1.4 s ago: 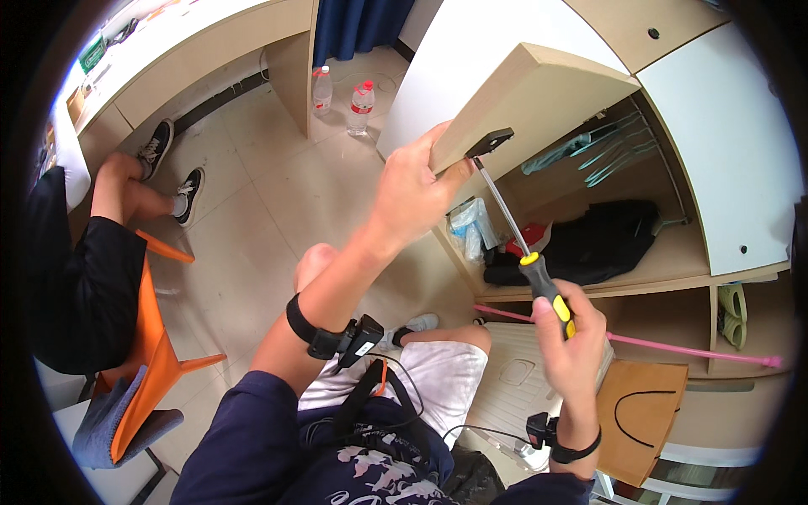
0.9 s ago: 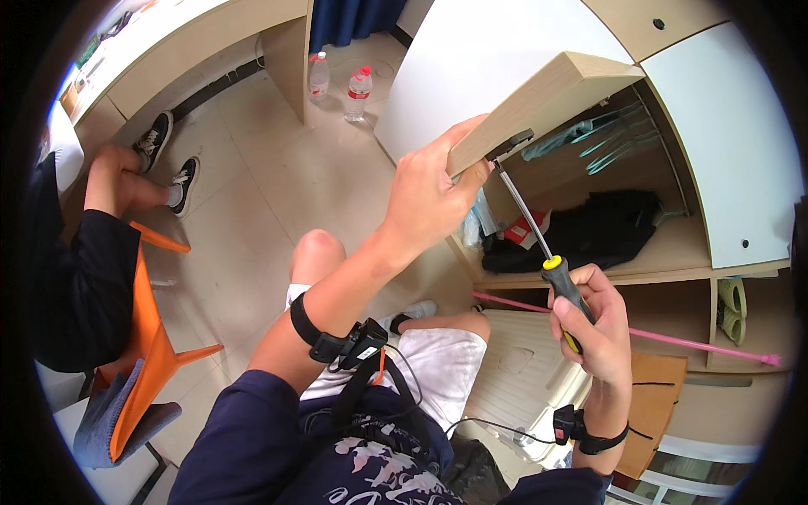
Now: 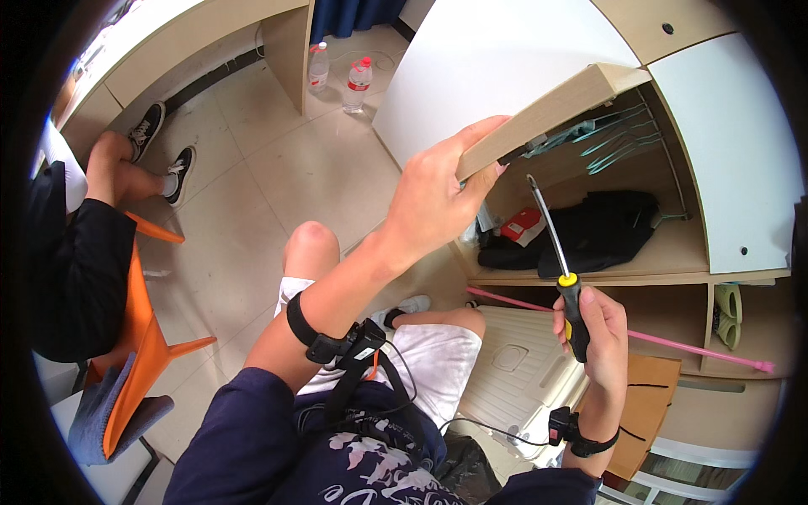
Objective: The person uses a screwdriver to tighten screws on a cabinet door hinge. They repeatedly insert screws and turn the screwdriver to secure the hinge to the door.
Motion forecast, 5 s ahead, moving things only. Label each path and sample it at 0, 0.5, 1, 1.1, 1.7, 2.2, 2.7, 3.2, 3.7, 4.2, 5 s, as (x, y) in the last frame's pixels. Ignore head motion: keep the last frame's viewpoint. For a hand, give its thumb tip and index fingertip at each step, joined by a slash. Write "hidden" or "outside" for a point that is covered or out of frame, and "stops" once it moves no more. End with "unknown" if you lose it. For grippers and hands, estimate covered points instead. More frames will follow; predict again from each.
screwdriver with black and yellow handle: (566, 274) (540, 356) (580, 434) (573, 443) (545, 446) (541, 452) (537, 454) (537, 455) (536, 454) (535, 454) (560, 436)
wooden cabinet door with black lock plate: (545, 120) (479, 124) (462, 114) stops
small metal latch plate: hidden hidden hidden hidden (564, 406) (564, 406) (561, 410) hidden hidden hidden (548, 417)
left hand: (501, 168)/(495, 132) (478, 151)/(461, 128) (426, 120)/(407, 83) (399, 127)/(375, 89) (578, 389)/(579, 384) (568, 385)/(565, 379) (560, 407)/(561, 404) (561, 404)/(558, 405) (554, 404)/(554, 402) (554, 404)/(553, 402) (556, 410)/(551, 410)
right hand: (586, 287)/(555, 307) (549, 370)/(527, 374) (567, 433)/(558, 441) (564, 443)/(560, 450) (542, 439)/(537, 445) (541, 443)/(534, 449) (536, 445)/(530, 448) (534, 444)/(529, 448) (534, 443)/(529, 447) (531, 443)/(525, 446) (545, 428)/(559, 415)

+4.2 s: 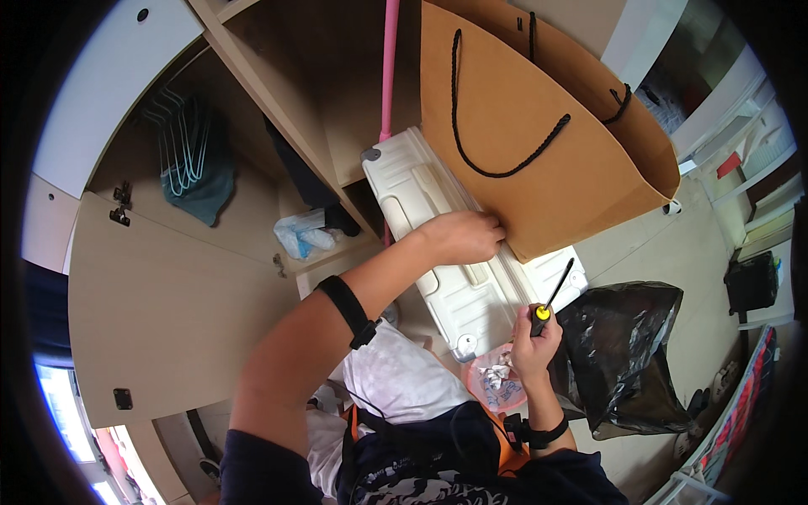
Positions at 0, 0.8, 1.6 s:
screwdriver with black and yellow handle: (547, 306) (462, 326) (309, 358)
left hand: (481, 247)/(479, 245) (384, 339)/(403, 326) (342, 367)/(341, 363)
right hand: (520, 309)/(522, 317) (415, 358)/(418, 316) (316, 385)/(313, 377)

